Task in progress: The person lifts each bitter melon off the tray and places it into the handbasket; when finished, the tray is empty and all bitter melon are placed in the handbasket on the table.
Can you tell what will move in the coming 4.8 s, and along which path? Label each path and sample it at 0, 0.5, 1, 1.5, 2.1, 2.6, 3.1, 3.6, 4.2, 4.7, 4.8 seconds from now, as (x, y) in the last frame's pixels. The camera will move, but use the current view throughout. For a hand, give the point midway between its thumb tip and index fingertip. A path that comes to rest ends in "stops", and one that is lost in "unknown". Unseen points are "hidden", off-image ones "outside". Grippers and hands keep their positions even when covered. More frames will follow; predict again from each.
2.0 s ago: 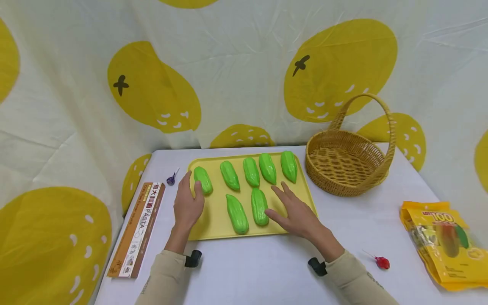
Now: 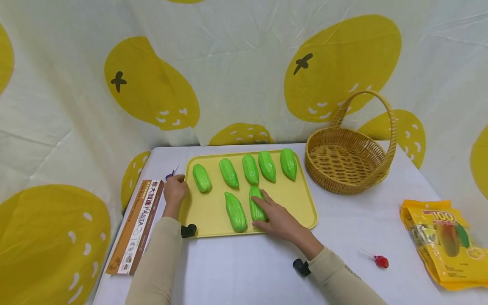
green bitter melon: (257, 206) (257, 206) (258, 202) (280, 170) (314, 142) (328, 145) (334, 148) (347, 154) (361, 160) stops
wicker handbasket: (347, 161) (347, 161) (347, 161) (347, 161) (347, 161) (347, 161) (349, 161) (355, 161) (361, 163) stops
right hand: (257, 211) (257, 212) (259, 208) (281, 176) (316, 145) (331, 145) (337, 148) (350, 152) (364, 158) (366, 161) (366, 161)

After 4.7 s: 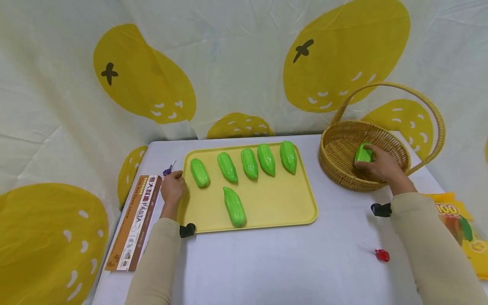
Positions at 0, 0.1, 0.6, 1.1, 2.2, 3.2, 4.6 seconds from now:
right hand: (368, 153) (368, 154) (367, 154) (368, 154) (334, 150) (257, 199) (232, 213)

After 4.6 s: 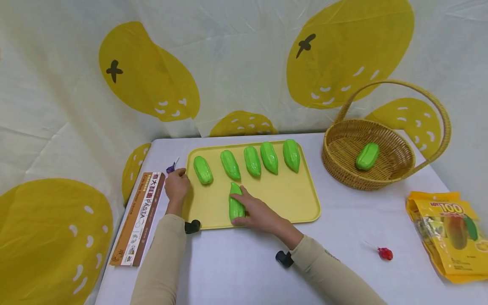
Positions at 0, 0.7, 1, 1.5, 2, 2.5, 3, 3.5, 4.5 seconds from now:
green bitter melon: (236, 204) (237, 204) (237, 204) (236, 198) (242, 192) (254, 182) (277, 165) (301, 154) (352, 136)

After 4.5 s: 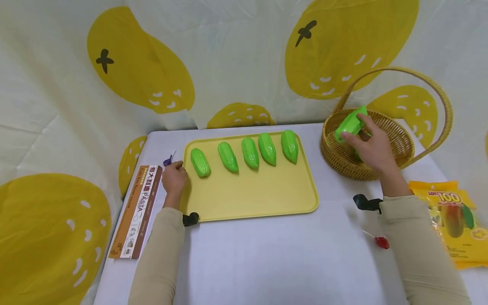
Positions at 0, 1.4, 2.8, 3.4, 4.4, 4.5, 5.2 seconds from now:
green bitter melon: (351, 125) (363, 137) (366, 141) stops
right hand: (356, 122) (368, 134) (374, 144) (376, 138) (346, 124) (339, 125) (306, 139)

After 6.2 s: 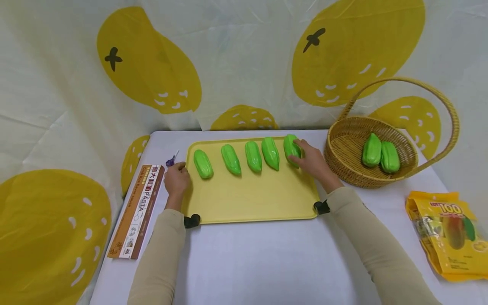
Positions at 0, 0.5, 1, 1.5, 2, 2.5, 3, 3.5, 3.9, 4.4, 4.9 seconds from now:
green bitter melon: (292, 149) (292, 148) (293, 149) (294, 145) (300, 139) (309, 133) (326, 130) (337, 133) (345, 136) (353, 144) (355, 147)
right hand: (297, 148) (296, 149) (297, 150) (298, 147) (305, 143) (314, 139) (332, 135) (343, 137) (351, 139) (360, 143) (361, 145)

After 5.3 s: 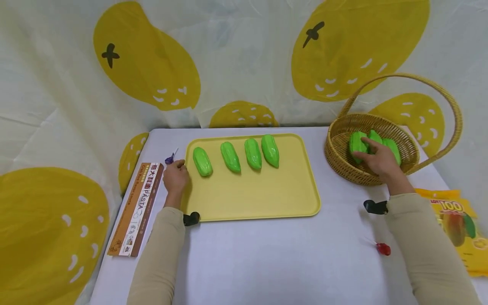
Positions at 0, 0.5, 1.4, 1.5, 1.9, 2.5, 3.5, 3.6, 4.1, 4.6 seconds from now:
right hand: (364, 143) (363, 147) (366, 142) (366, 137) (347, 126) (309, 140) (279, 149) stops

